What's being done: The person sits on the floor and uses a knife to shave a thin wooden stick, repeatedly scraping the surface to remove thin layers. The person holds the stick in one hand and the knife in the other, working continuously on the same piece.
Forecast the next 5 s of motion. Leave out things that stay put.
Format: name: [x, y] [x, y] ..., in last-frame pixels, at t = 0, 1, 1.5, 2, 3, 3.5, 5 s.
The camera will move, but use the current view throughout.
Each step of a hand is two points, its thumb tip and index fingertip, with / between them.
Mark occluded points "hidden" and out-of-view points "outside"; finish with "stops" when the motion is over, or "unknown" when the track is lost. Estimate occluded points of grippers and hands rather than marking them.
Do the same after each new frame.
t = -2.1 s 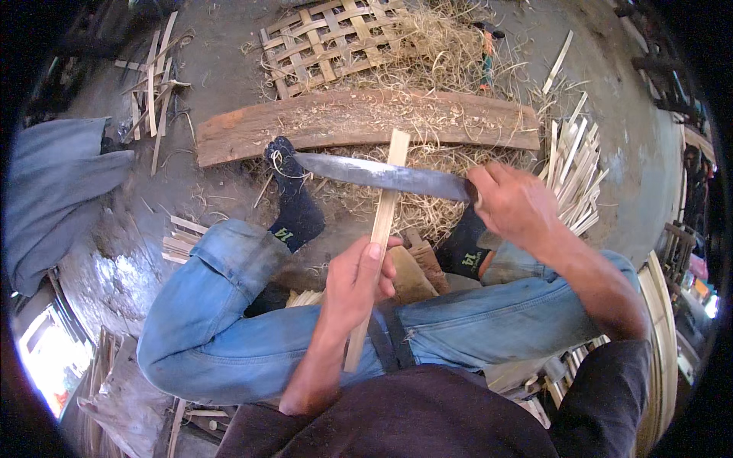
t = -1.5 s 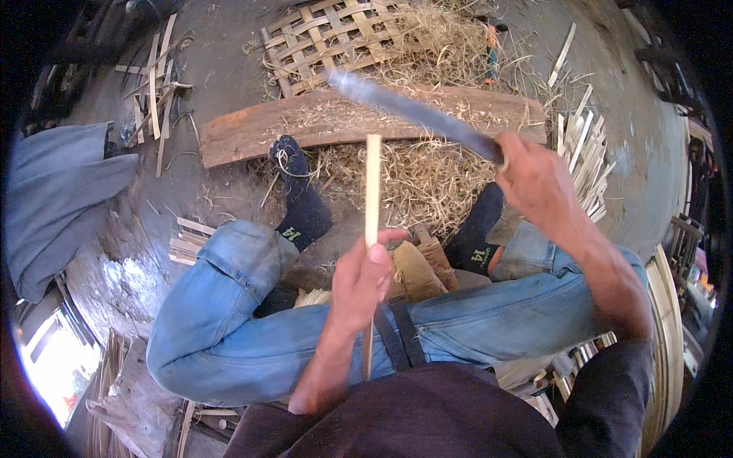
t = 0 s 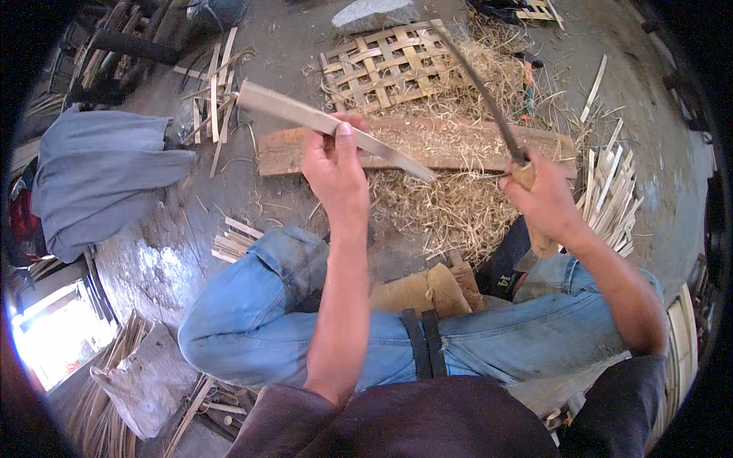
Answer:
long knife with wooden handle: [502, 126] [357, 208] [357, 187] [385, 172] [375, 184] [408, 171] [364, 194]
thin flat bamboo stick: [339, 128] [326, 176] [369, 155] [370, 151] [336, 165] [354, 160] [341, 168]
left hand: [340, 122]/[345, 116] [234, 228]/[284, 173] [266, 258]/[308, 188] [263, 258]/[293, 193] [204, 213]/[256, 171] [231, 227]/[276, 194] [226, 228]/[264, 199]
right hand: [505, 181]/[514, 169] [384, 251]/[391, 228] [397, 234]/[396, 215] [414, 206]/[414, 191] [386, 227]/[396, 215] [424, 207]/[430, 199] [393, 230]/[397, 218]

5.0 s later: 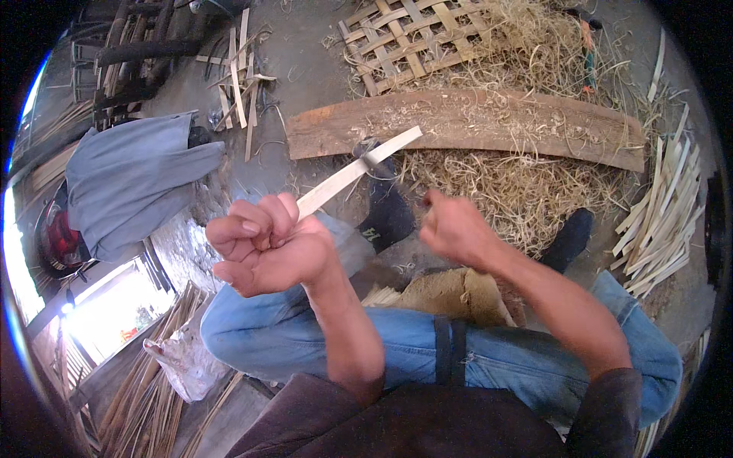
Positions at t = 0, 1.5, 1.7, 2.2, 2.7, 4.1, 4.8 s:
long knife with wooden handle: [395, 183] [317, 223] [314, 222] [345, 204] [392, 178] [377, 175] [351, 183]
thin flat bamboo stick: [336, 183] [318, 172] [325, 167] [330, 162] [329, 165] [308, 169] [323, 159]
left hand: [203, 279]/[251, 229] [232, 203]/[234, 197] [231, 205]/[234, 201] [219, 200]/[229, 198] [217, 199]/[227, 198] [231, 186]/[251, 210] [235, 188]/[250, 209]
right hand: [427, 225]/[433, 210] [359, 286]/[368, 257] [369, 281]/[374, 252] [387, 251]/[394, 226] [417, 217]/[427, 203] [389, 221]/[405, 206] [395, 233]/[402, 210]

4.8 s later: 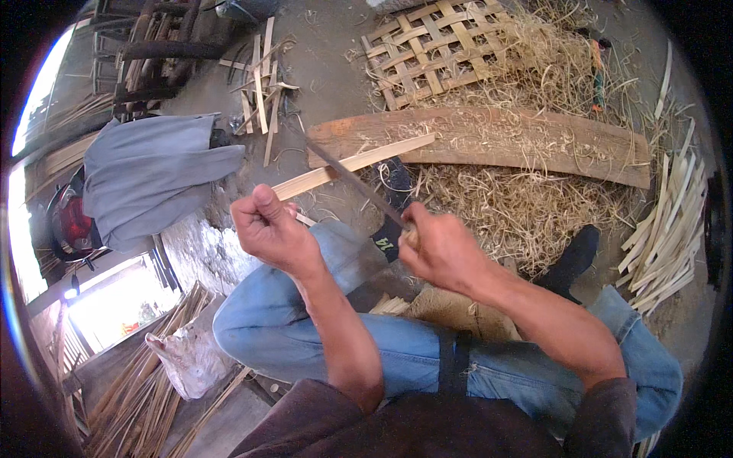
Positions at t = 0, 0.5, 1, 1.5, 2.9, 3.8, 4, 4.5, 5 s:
long knife with wooden handle: [369, 192] [436, 165] [456, 164] [446, 172] [417, 192] [399, 209] [418, 195] [455, 173] [370, 204]
thin flat bamboo stick: [346, 166] [348, 162] [345, 180] [338, 183] [347, 179] [363, 195] [368, 193] [378, 189] [369, 181]
left hand: [261, 186]/[272, 208] [250, 186]/[259, 206] [242, 187]/[254, 205] [253, 187]/[268, 206] [261, 189]/[275, 205] [269, 234]/[285, 232] [278, 242]/[291, 240] [276, 251]/[289, 249] [262, 236]/[277, 237]
right hand: [409, 242]/[417, 220] [459, 205]/[469, 193] [474, 211]/[485, 201] [461, 221]/[475, 210] [433, 228]/[445, 217] [415, 258]/[422, 237] [435, 242]/[441, 223] [468, 219]/[475, 209] [420, 240]/[431, 222]

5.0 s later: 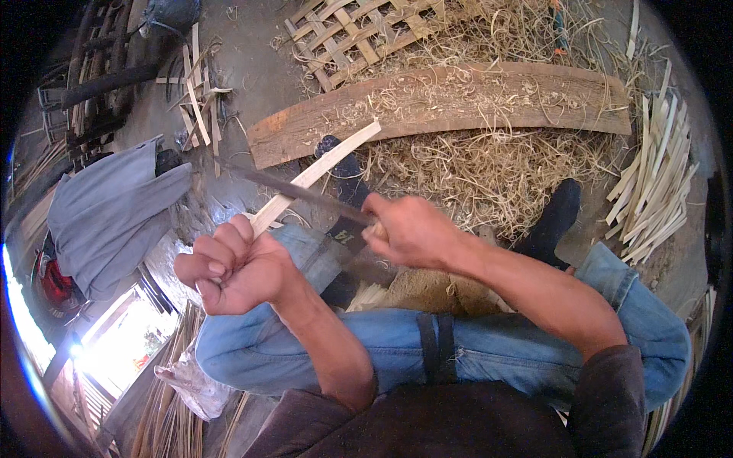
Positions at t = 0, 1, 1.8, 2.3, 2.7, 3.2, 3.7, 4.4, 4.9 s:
long knife with wooden handle: [317, 200] [398, 156] [348, 192] [392, 148] [413, 140] [309, 201] [394, 166] [418, 152] [317, 196]
thin flat bamboo stick: [295, 188] [278, 195] [289, 187] [291, 186] [283, 175] [279, 205] [286, 202] [282, 189] [280, 186]
left hand: [195, 279]/[214, 273] [181, 277]/[197, 275] [187, 278]/[213, 231] [184, 270]/[216, 234] [180, 257]/[207, 222] [180, 285]/[209, 248] [187, 279]/[225, 242] [179, 264]/[197, 231] [177, 257]/[204, 234]
right hand: [378, 229]/[388, 205] [418, 200]/[428, 187] [372, 232]/[388, 212] [409, 194]/[424, 183] [427, 189]/[442, 179] [354, 260]/[367, 234] [411, 212]/[420, 197] [441, 196]/[450, 183] [347, 257]/[357, 231]

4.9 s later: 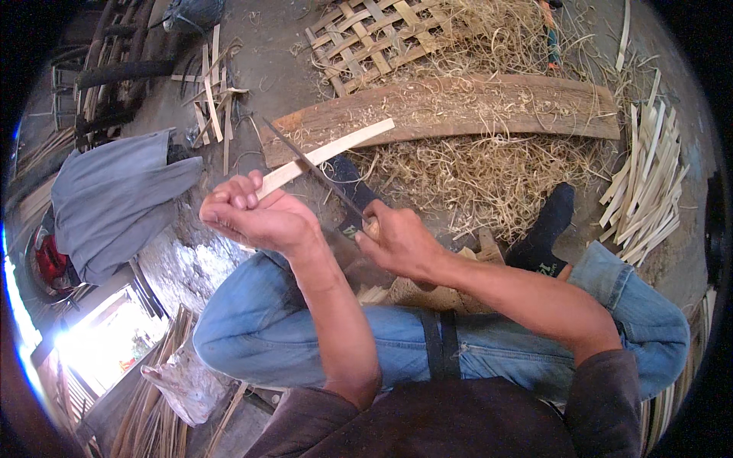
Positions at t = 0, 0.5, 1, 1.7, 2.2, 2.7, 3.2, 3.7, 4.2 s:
long knife with wooden handle: [331, 185] [373, 156] [375, 154] [412, 146] [406, 152] [423, 155] [519, 39] [511, 52] [441, 175]
thin flat bamboo stick: [305, 164] [305, 164] [308, 164] [311, 160] [305, 173] [301, 182] [417, 218] [461, 224] [425, 208]
left hand: [197, 218]/[226, 202] [196, 219]/[230, 204] [195, 217]/[227, 203] [196, 216]/[231, 199] [254, 183]/[288, 154] [253, 199]/[295, 182] [368, 284]/[410, 196] [441, 245]/[473, 226] [423, 218]/[441, 235]
right hand: [356, 244]/[366, 221] [398, 207]/[406, 192] [404, 199]/[412, 185] [431, 189]/[439, 180] [422, 199]/[431, 190] [434, 185]/[443, 182] [488, 62]/[492, 69] [487, 109]/[492, 104] [491, 231]/[508, 194]

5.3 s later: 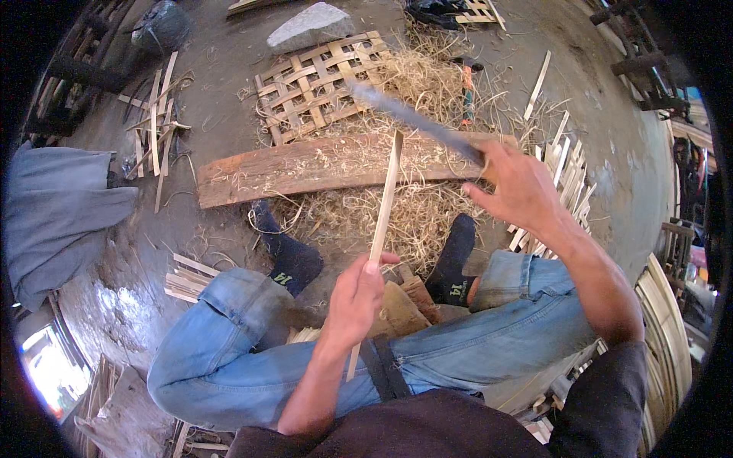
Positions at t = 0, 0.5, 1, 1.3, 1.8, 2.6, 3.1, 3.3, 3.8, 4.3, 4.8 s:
long knife with wooden handle: [436, 132] [416, 205] [420, 188] [413, 208] [494, 149] [414, 188] [458, 118] [394, 226] [423, 159] [402, 194] [396, 227]
thin flat bamboo stick: [376, 254] [390, 255] [382, 257] [383, 256] [410, 269] [407, 259] [380, 268] [385, 273] [376, 276] [362, 284] [376, 284]
left hand: [376, 259]/[393, 261] [386, 262]/[398, 263] [381, 258]/[395, 261] [382, 261]/[393, 272] [404, 276]/[417, 283] [405, 261]/[411, 277] [382, 265]/[397, 282] [384, 265]/[400, 285] [379, 264]/[398, 258] [365, 259]/[387, 251] [371, 266]/[398, 291]
right hand: [483, 185]/[488, 169] [482, 214]/[484, 202] [480, 216]/[481, 213] [476, 221]/[477, 213] [463, 182]/[468, 177] [482, 196]/[489, 184] [484, 186]/[483, 175] [471, 213]/[466, 199] [478, 207]/[475, 194] [467, 213]/[467, 204] [463, 225]/[465, 212]

